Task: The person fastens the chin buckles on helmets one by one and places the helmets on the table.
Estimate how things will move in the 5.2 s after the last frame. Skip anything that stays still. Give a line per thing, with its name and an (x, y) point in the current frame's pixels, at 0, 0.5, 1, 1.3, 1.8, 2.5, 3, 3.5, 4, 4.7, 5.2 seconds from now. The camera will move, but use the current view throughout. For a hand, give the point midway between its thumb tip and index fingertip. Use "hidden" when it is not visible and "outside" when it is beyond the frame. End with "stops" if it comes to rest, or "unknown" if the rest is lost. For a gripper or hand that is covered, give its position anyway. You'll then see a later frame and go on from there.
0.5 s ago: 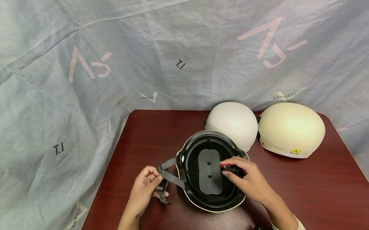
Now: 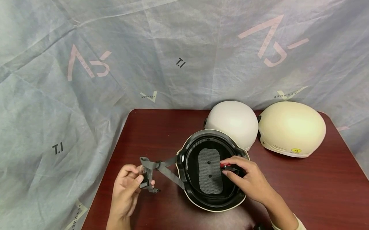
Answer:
left hand: (143, 175) (160, 175) (176, 171) (171, 180) (182, 179) (213, 162) (219, 168) (219, 168) (217, 173) (217, 179) (218, 175)
right hand: (224, 169) (224, 169) (226, 169) (225, 169) (226, 167) (228, 170) (216, 177) (221, 179) (231, 169) (228, 168) (226, 169)

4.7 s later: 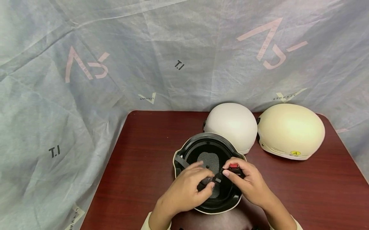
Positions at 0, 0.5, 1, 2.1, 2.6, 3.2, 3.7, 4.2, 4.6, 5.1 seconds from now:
left hand: (215, 183) (216, 179) (208, 177) (208, 176) (210, 175) (208, 174) (210, 175) (212, 170) (209, 167) (219, 187)
right hand: (227, 171) (225, 172) (226, 168) (223, 173) (226, 174) (225, 172) (224, 169) (224, 169) (221, 170) (234, 166)

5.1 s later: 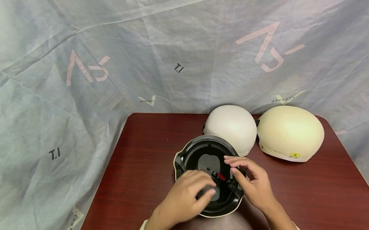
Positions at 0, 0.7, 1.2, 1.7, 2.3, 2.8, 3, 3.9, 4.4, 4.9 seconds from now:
cream helmet with chin strap: (209, 176) (204, 173) (213, 177) (214, 174) (209, 170) (198, 163) (192, 163) (171, 164) (175, 162) (183, 170)
left hand: (218, 190) (219, 208) (215, 202) (209, 185) (216, 181) (205, 175) (197, 174) (166, 175) (166, 174) (167, 177)
right hand: (233, 168) (248, 162) (248, 157) (238, 159) (234, 157) (222, 158) (216, 157) (180, 157) (170, 158) (167, 162)

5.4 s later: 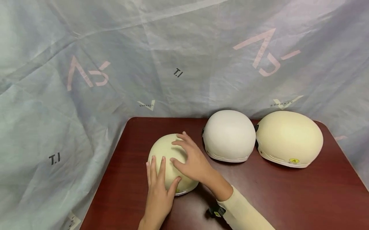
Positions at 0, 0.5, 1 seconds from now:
cream helmet with chin strap: (174, 164) (175, 144) hidden
left hand: (173, 168) (173, 145) unknown
right hand: (173, 154) (192, 172) unknown

